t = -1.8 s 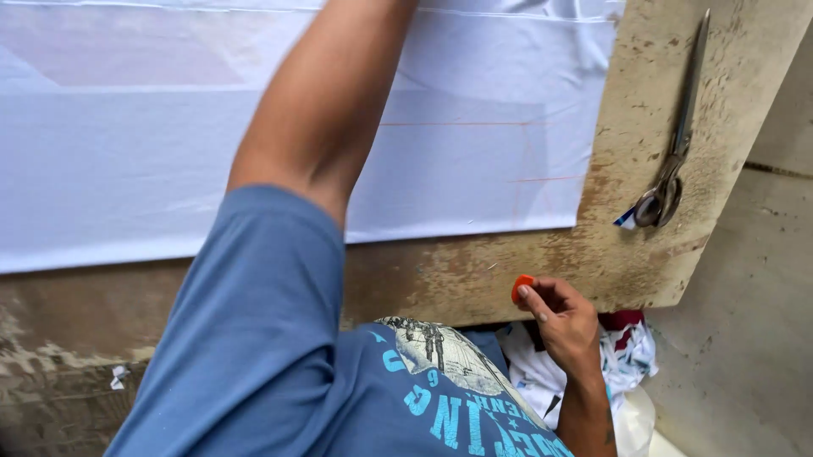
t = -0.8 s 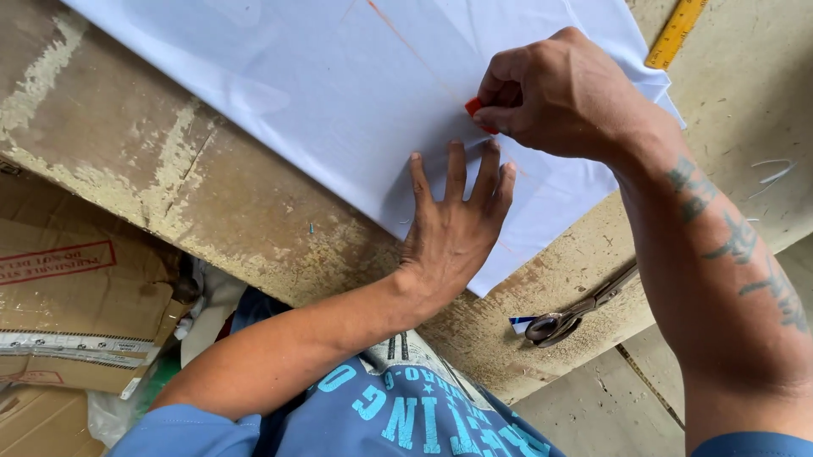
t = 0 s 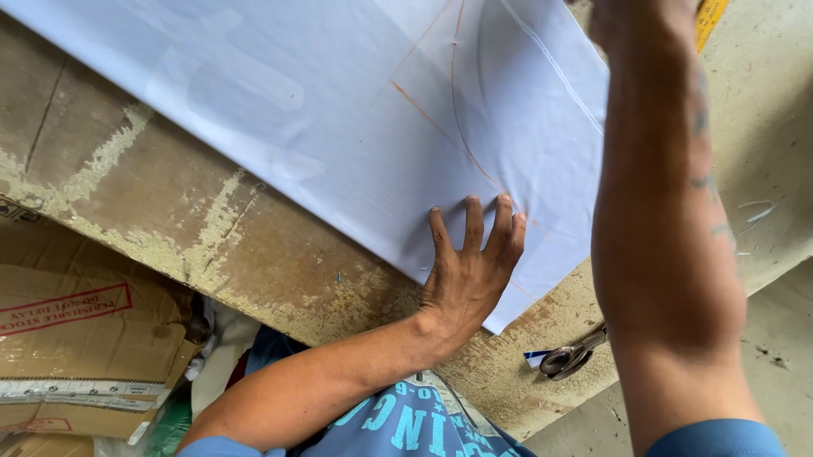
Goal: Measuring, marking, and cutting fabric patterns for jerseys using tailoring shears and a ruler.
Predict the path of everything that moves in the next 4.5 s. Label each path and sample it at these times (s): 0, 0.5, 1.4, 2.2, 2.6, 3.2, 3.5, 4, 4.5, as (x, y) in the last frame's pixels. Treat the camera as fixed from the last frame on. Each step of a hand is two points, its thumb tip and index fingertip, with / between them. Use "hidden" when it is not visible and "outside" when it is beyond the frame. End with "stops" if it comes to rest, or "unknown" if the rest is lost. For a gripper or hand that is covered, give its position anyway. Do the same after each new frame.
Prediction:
orange tailor's chalk: (516, 245) (549, 317) stops
metal tailoring shears: (589, 340) (614, 327) (375, 375) (389, 354) (383, 352) (384, 310) (391, 291) (405, 290) (486, 347)
left hand: (491, 261)/(516, 218) (447, 310)/(465, 293) (429, 279)/(471, 257) (436, 287)/(475, 260) (439, 289)/(474, 257) (450, 285)/(480, 259) (439, 269)/(489, 253) (432, 269)/(482, 248) (458, 277)/(481, 274)
right hand: (519, 35)/(527, 64) (569, 347)/(592, 352) (314, 439)/(370, 395) (326, 412)/(383, 372) (324, 395)/(384, 371) (323, 335)/(374, 330) (327, 310)/(376, 311) (351, 308)/(385, 303) (464, 433)/(491, 375)

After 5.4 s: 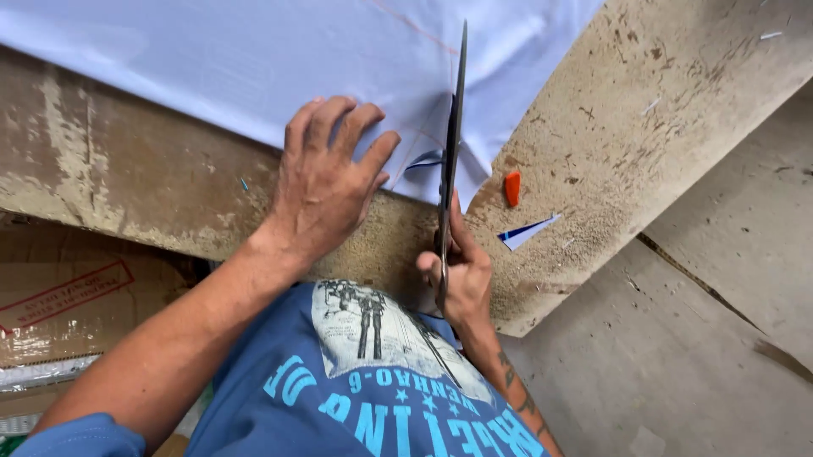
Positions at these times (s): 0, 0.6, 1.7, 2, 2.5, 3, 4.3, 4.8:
metal tailoring shears: (450, 171) (569, 147) (453, 104) (405, 93) (334, 56) outside outside outside
left hand: (387, 179)/(393, 139) (365, 171)/(409, 146) (356, 198)/(391, 140) (331, 208)/(346, 159) (182, 34)/outside (162, 30)/outside unknown
right hand: (424, 269)/(454, 203) (616, 230)/(589, 158) (471, 206)/(480, 99) (418, 195)/(430, 110) (306, 170)/(364, 76) (208, 108)/(285, 23) (377, 66)/outside (530, 49)/outside

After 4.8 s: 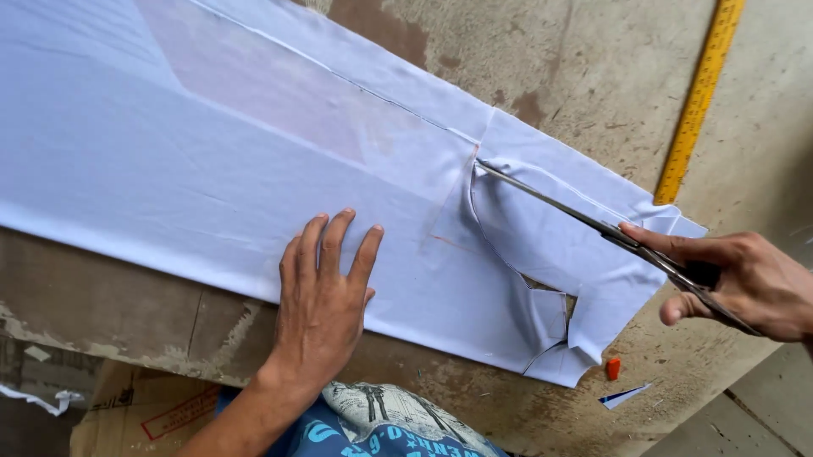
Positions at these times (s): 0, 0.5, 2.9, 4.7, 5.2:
metal tailoring shears: (616, 236) (622, 268) (494, 139) outside outside
left hand: (367, 287)/(377, 232) (414, 280)/(418, 233) outside unknown
right hand: (658, 315)/(628, 230) (662, 345)/(643, 261) (537, 202)/(478, 122) (224, 94)/outside (68, 8)/outside

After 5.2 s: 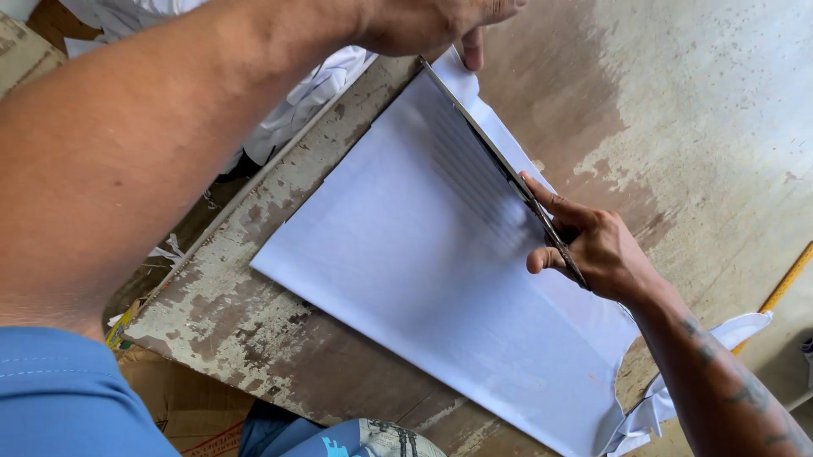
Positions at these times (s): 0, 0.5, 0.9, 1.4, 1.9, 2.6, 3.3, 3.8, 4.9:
metal tailoring shears: (518, 184) (536, 219) outside outside outside stops
blue number 4 jersey panel with white reverse: (445, 260) (445, 260) (445, 260) (445, 260) (445, 260) (514, 231) (508, 330) (624, 218) (731, 319)
blue number 2 jersey panel with swoosh: hidden hidden hidden hidden hidden hidden hidden outside (570, 385)
curved white fabric offcut: (673, 387) (673, 387) (673, 387) (689, 424) hidden hidden hidden hidden hidden
narrow white fabric strip: hidden (522, 118) (656, 272) (696, 377) hidden hidden hidden hidden hidden
right hand: (521, 259)/(527, 176) (520, 311)/(582, 240) outside outside (550, 442)/(577, 419) (603, 431)/(632, 430) (490, 400)/(548, 392) (656, 257)/(698, 236) outside

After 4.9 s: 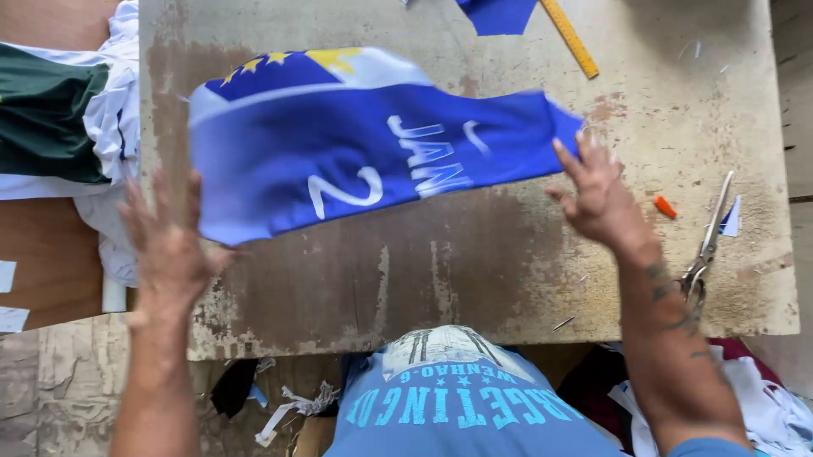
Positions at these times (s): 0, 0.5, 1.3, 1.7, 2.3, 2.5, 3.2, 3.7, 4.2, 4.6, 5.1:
orange tailor's chalk: (664, 207) (664, 207) (664, 207) (664, 207) (664, 207) (662, 220) (651, 273) (574, 300) (554, 293) (502, 272) (507, 318)
yellow ruler: (569, 36) (569, 36) (569, 36) (569, 36) (569, 36) (607, 86) (533, 189) (478, 266) (487, 265) (486, 265) (484, 248)
blue number 2 jersey panel with swoosh: (375, 146) (353, 220) (333, 220) (339, 217) (369, 242) stops
left hand: (237, 244)/(195, 171) (318, 280)/(270, 232) (498, 186)/(496, 178) (501, 190)/(508, 169) (571, 76)/(572, 58) (585, 78)/(583, 82) (532, 155)/(548, 133) (462, 270)/(486, 259) (466, 268)/(502, 250) (483, 267)/(500, 249) (479, 249)/(493, 236)
right hand: (545, 185)/(551, 140) (480, 266)/(494, 236) (521, 246)/(528, 255) (527, 252)/(531, 263) (659, 223)/(676, 197) (660, 216)/(661, 207) (656, 259)/(660, 257) (579, 299)/(570, 300) (553, 297)/(555, 302) (501, 278)/(507, 280) (507, 318)/(516, 326)

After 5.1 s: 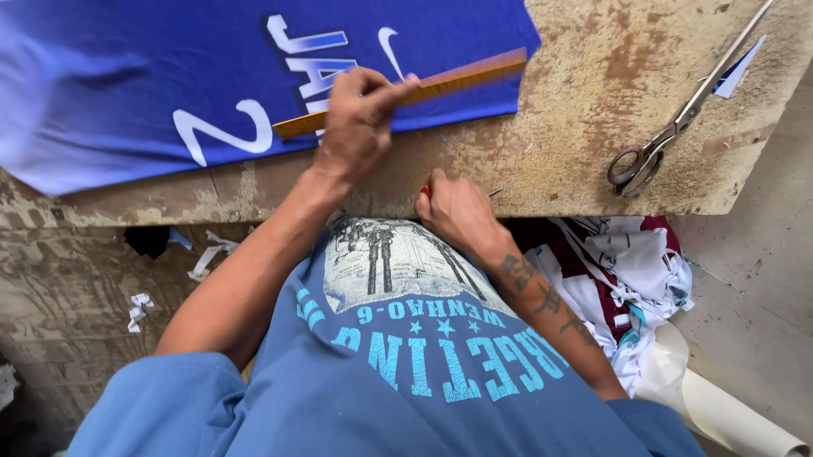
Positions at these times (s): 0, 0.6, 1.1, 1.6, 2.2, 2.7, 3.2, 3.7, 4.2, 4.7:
orange tailor's chalk: (426, 190) (437, 120) (448, 89) (477, 67) (579, 89) (579, 89) hidden hidden hidden hidden
metal tailoring shears: (682, 119) (682, 119) (682, 119) (682, 119) (678, 124) (510, 257) (390, 235) (388, 234) (381, 217) (376, 177)
yellow ruler: (401, 93) outside stops
left hand: (393, 94)/(413, 75) (397, 144)/(417, 130) (393, 142)/(416, 131) (401, 146)/(425, 132) (365, 98)/(375, 88) (363, 136)/(385, 110) (357, 147)/(386, 118) (363, 143)/(386, 114) (419, 38)/outside (414, 44)/(499, 3)
right hand: (424, 191)/(435, 200) (431, 109)/(444, 117) (453, 79)/(463, 86) (492, 48)/(496, 66) (622, 163)/(660, 152) (480, 291)/(503, 260) (351, 286)/(395, 246) (363, 284)/(392, 243) (334, 267)/(383, 237) (314, 206)/(380, 193)

